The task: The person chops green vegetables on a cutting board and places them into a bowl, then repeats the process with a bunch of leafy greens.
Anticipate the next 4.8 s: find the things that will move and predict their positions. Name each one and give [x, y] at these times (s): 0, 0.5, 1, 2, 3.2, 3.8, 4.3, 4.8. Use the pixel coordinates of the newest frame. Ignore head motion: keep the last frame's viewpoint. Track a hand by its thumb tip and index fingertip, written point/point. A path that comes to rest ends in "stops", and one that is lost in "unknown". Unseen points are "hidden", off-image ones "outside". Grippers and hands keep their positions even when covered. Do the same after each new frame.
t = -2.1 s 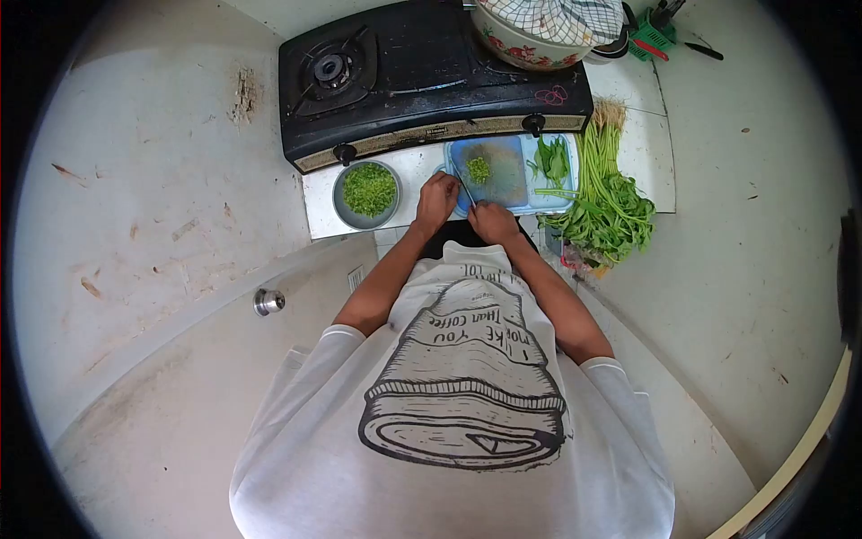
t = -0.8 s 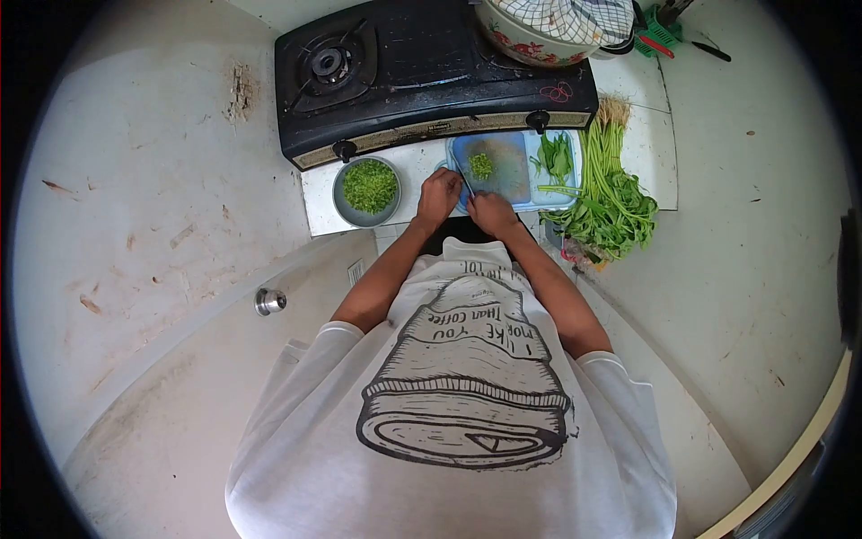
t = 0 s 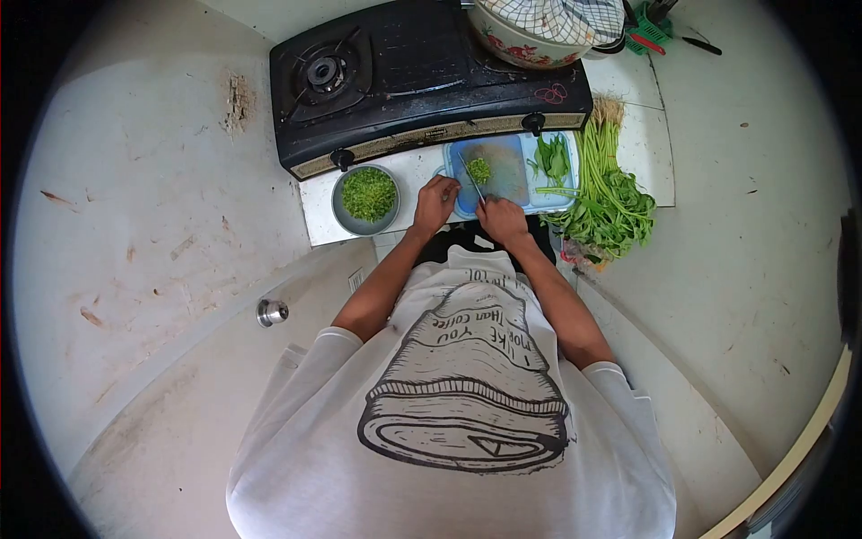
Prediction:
small kitchen knife: [478, 191] [492, 189] [504, 197] [519, 196] [500, 215] [508, 203] [496, 177] [508, 183]
left hand: [457, 188]/[458, 185] [476, 208]/[491, 181] [471, 194]/[493, 168] [473, 195]/[477, 160] [467, 229]/[442, 208] [462, 222]/[447, 202] [443, 198]/[438, 175] [433, 174]/[434, 153]
right hand: [477, 204]/[489, 209] [494, 205]/[506, 199] [510, 216]/[522, 208] [531, 217]/[545, 213] [510, 223]/[521, 217] [516, 211]/[525, 205] [511, 184]/[518, 179] [525, 187]/[530, 181]

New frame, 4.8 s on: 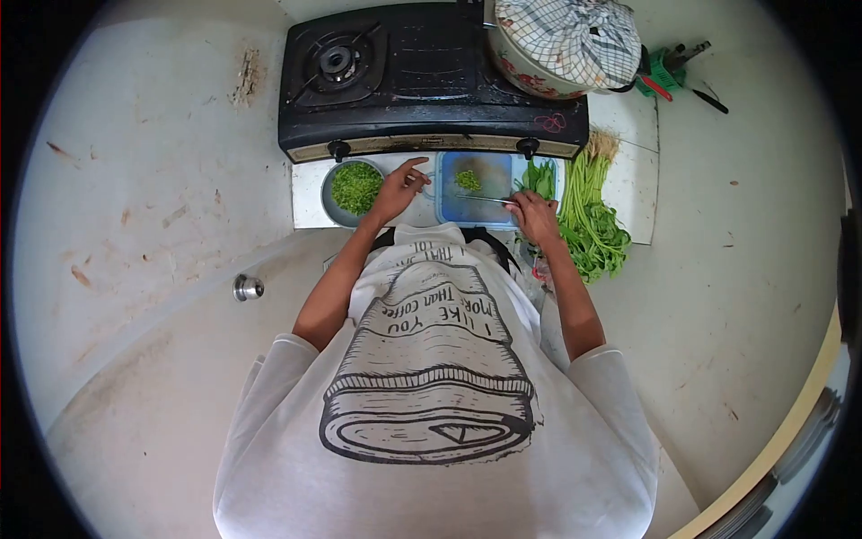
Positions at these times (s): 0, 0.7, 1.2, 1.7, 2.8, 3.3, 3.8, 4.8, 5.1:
small kitchen knife: [493, 199] [489, 194] [491, 205] [532, 260] [553, 260] [510, 235] [499, 218] [488, 212] [484, 211]
short green vegetable stalks: [536, 212] [536, 212] [536, 212] [536, 212] [529, 202] [460, 201] [451, 210] [455, 202] [455, 201]
left hand: [423, 180]/[427, 160] [446, 197]/[462, 180] [449, 186]/[462, 168] [512, 199]/[524, 189] [522, 212]/[531, 200] [457, 211]/[456, 200] [449, 219]/[448, 207] [454, 212]/[451, 202] [453, 213]/[453, 202]
right hand: [508, 206]/[514, 201] [500, 206]/[508, 197] [499, 220]/[508, 215] [532, 269]/[536, 270] [555, 282]/[557, 281] [525, 253]/[528, 250] [507, 229]/[514, 228] [501, 225]/[509, 223] [495, 224]/[503, 223]

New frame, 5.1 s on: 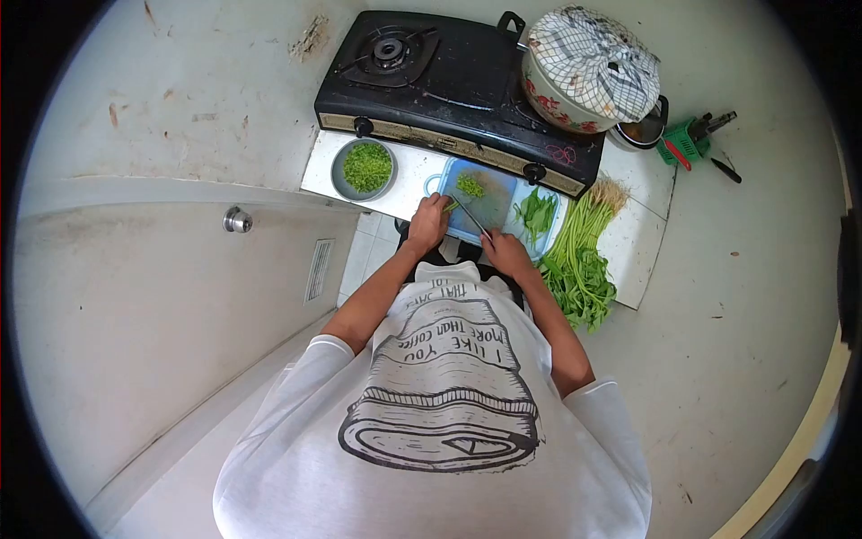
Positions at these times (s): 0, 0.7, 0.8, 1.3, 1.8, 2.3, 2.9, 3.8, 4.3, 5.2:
right hand: [482, 236]/[491, 241] [473, 234]/[483, 237] [473, 233]/[483, 236] [472, 233]/[483, 237] stops

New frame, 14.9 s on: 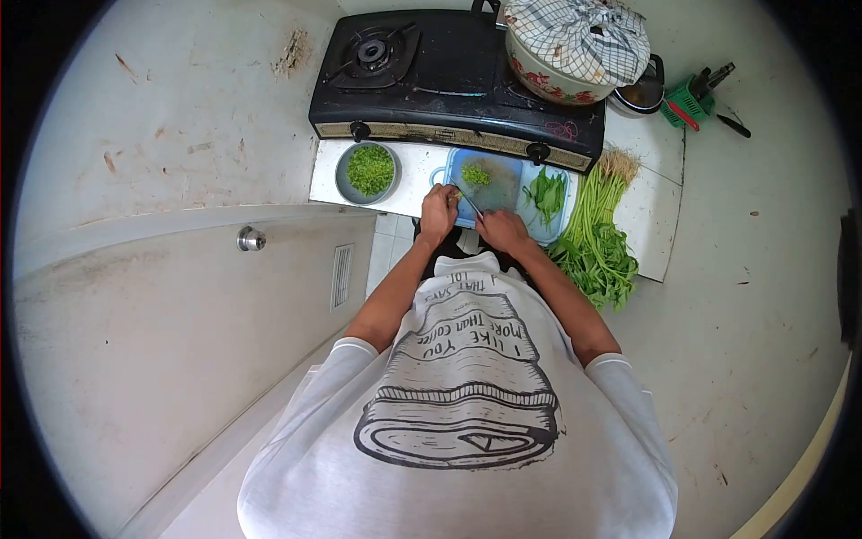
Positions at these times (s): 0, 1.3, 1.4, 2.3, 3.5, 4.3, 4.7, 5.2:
right hand: [477, 221]/[489, 226] [475, 221]/[484, 227] [476, 221]/[485, 227] [473, 220]/[483, 228] [476, 216]/[487, 224] [464, 215]/[477, 224] [458, 213]/[472, 223] [462, 223]/[477, 231]

